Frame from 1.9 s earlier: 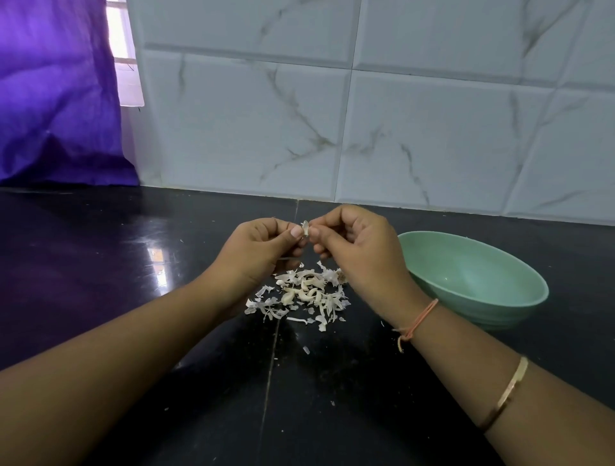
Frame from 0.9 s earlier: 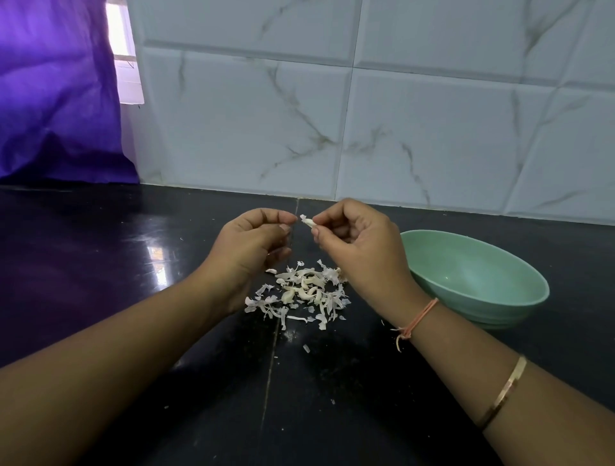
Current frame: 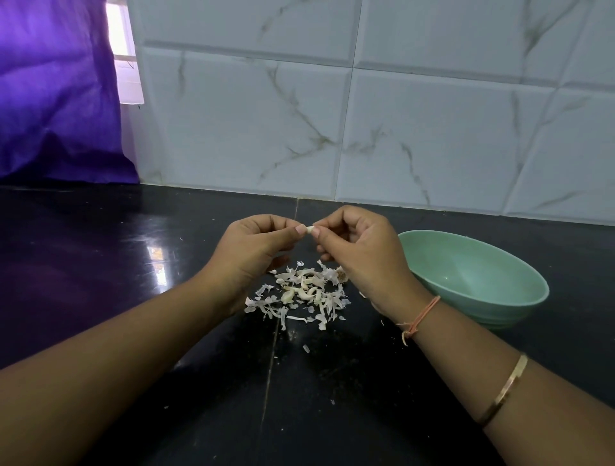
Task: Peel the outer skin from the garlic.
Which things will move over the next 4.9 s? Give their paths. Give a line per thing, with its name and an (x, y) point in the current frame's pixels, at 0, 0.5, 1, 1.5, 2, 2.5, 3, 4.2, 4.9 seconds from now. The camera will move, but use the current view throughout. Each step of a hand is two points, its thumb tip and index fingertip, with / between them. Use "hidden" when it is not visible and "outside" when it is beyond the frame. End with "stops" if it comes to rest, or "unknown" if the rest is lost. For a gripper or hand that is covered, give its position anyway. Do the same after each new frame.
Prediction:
left hand: (306, 228)/(304, 232) (300, 225)/(300, 236) (303, 235)/(301, 228) (311, 224)/(315, 233) (305, 224)/(311, 232) (309, 231)/(313, 229) (302, 230)/(307, 233) (296, 242)/(301, 234) (293, 231)/(293, 236)
right hand: (312, 229)/(312, 233) (302, 230)/(319, 245) (320, 221)/(318, 226) (314, 227)/(311, 221) (314, 227)/(307, 222) (312, 229)/(314, 223) (308, 236)/(299, 224) (419, 236)/(420, 235) (291, 287)/(305, 288)

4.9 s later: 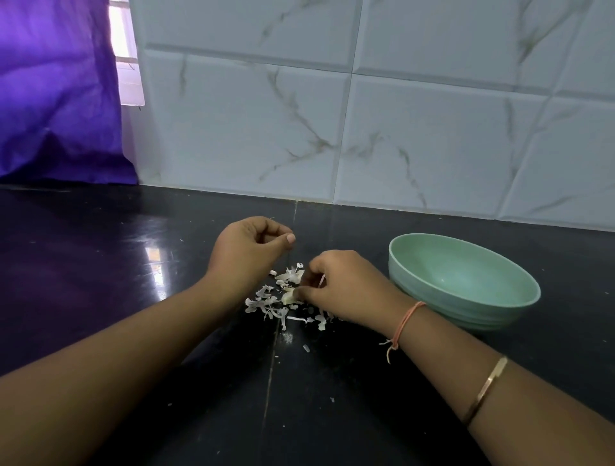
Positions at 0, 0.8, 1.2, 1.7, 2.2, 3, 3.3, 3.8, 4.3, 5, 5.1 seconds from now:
small garlic clove: hidden (314, 244) (307, 236) (312, 240) (312, 237) (311, 231) (309, 228) (300, 225) (308, 238) (324, 246) (325, 247)
left hand: (294, 232)/(294, 238) (317, 248)/(316, 246) (312, 246)/(308, 243) (316, 245)/(309, 248) (314, 248)/(312, 244) (310, 241)/(314, 237) (307, 234)/(313, 235) (301, 226)/(312, 228) (308, 237)/(312, 250) (324, 249)/(325, 255) (326, 249)/(326, 255)
right hand: (291, 288)/(305, 289) (313, 241)/(312, 239) (329, 223)/(317, 223) (315, 240)/(317, 245) (315, 232)/(311, 244) (318, 231)/(312, 238) (317, 223)/(313, 236) (311, 247)/(312, 250) (308, 228)/(305, 231) (316, 240)/(325, 241) (319, 241)/(327, 240)

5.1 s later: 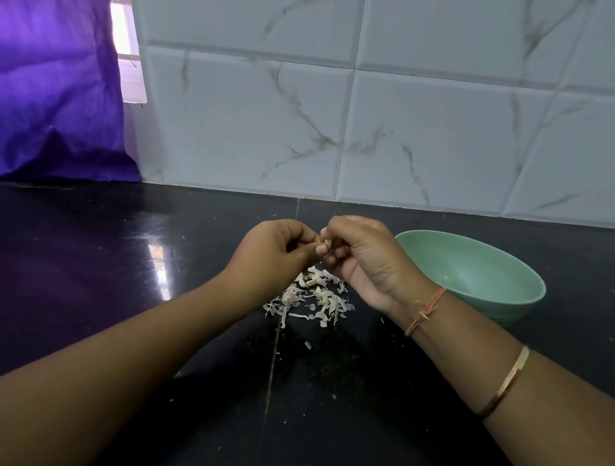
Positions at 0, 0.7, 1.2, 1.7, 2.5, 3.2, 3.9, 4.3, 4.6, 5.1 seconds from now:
small garlic clove: (327, 243) (324, 242) (321, 241) (310, 230) (314, 231) (318, 235) (306, 219) (313, 225) (318, 230) (319, 233)
left hand: (327, 245)/(327, 251) (310, 232)/(311, 236) (320, 238)/(317, 239) (308, 228)/(306, 231) (312, 232)/(315, 236) (313, 232)/(315, 232) (307, 223)/(314, 229) (306, 229)/(308, 243) (312, 229)/(315, 238) (310, 234)/(315, 240)
right hand: (320, 237)/(328, 236) (307, 229)/(310, 227) (325, 224)/(322, 231) (326, 231)/(314, 235) (318, 221)/(314, 239) (317, 221)/(314, 247) (316, 234)/(320, 231) (304, 220)/(308, 234) (323, 219)/(314, 233) (321, 223)/(312, 230)

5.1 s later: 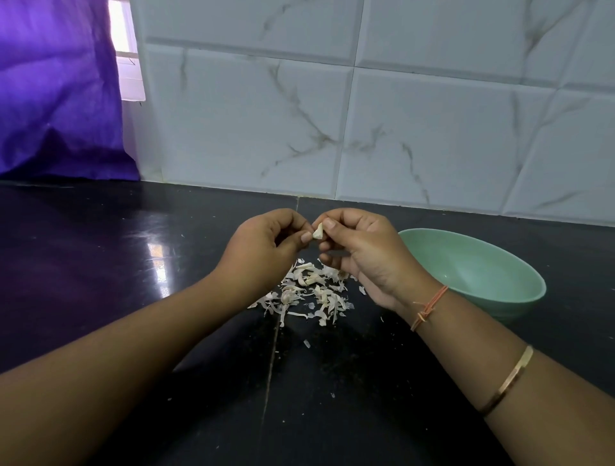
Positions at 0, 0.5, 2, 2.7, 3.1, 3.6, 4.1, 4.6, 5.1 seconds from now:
small garlic clove: hidden hidden hidden hidden hidden hidden (306, 253) (308, 239) (303, 237)
left hand: (309, 232)/(314, 238) (295, 230)/(301, 220) (309, 230)/(312, 235) (305, 235)/(310, 233) (295, 232)/(305, 233) (291, 230)/(300, 232) (293, 232)/(301, 230) (316, 247)/(310, 240) (313, 247)/(308, 237)
right hand: (320, 222)/(311, 229) (318, 221)/(310, 221) (321, 210)/(317, 208) (410, 226)/(411, 229) (343, 217)/(330, 219) (315, 278)/(285, 277) (309, 246)/(302, 251) (313, 238)/(304, 241) (301, 245)/(305, 233)

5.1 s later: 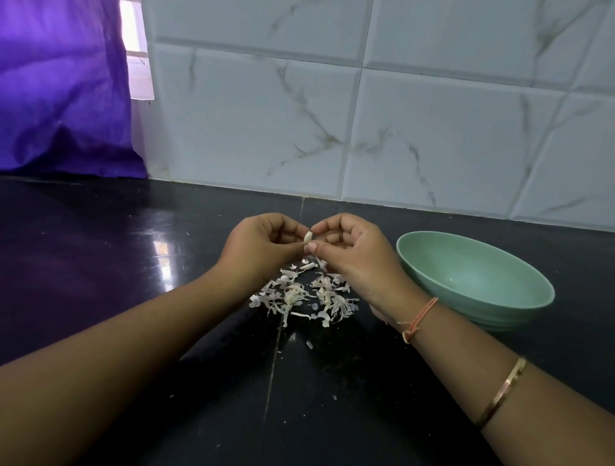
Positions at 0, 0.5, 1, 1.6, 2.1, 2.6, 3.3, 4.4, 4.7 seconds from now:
small garlic clove: (307, 237) (311, 236) (317, 233) (322, 238) (315, 236) (310, 243) (311, 236) (318, 236) (322, 239)
right hand: (305, 245)/(310, 233) (312, 233)/(312, 230) (319, 228)/(319, 233) (327, 222)/(320, 237) (321, 233)/(315, 238) (318, 241)/(312, 245) (315, 234)/(311, 242) (322, 236)/(325, 240) (324, 238)/(326, 237)

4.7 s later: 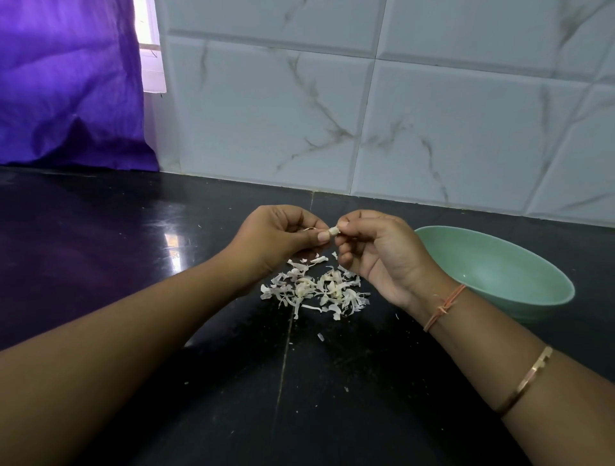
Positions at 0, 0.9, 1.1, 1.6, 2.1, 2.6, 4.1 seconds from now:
small garlic clove: (333, 232) (328, 221) (329, 220) (328, 220) (332, 217) (330, 218) (325, 224)
left hand: (330, 239)/(329, 237) (324, 221)/(323, 217) (325, 226)/(327, 224) (327, 227)/(329, 233) (329, 226)/(334, 231) (328, 225)/(334, 230) (327, 227)/(324, 229)
right hand: (335, 231)/(338, 229) (330, 218)/(323, 226) (335, 218)/(328, 219) (325, 221)/(326, 222) (335, 218)/(326, 218) (331, 219)/(322, 218) (318, 235)/(323, 222)

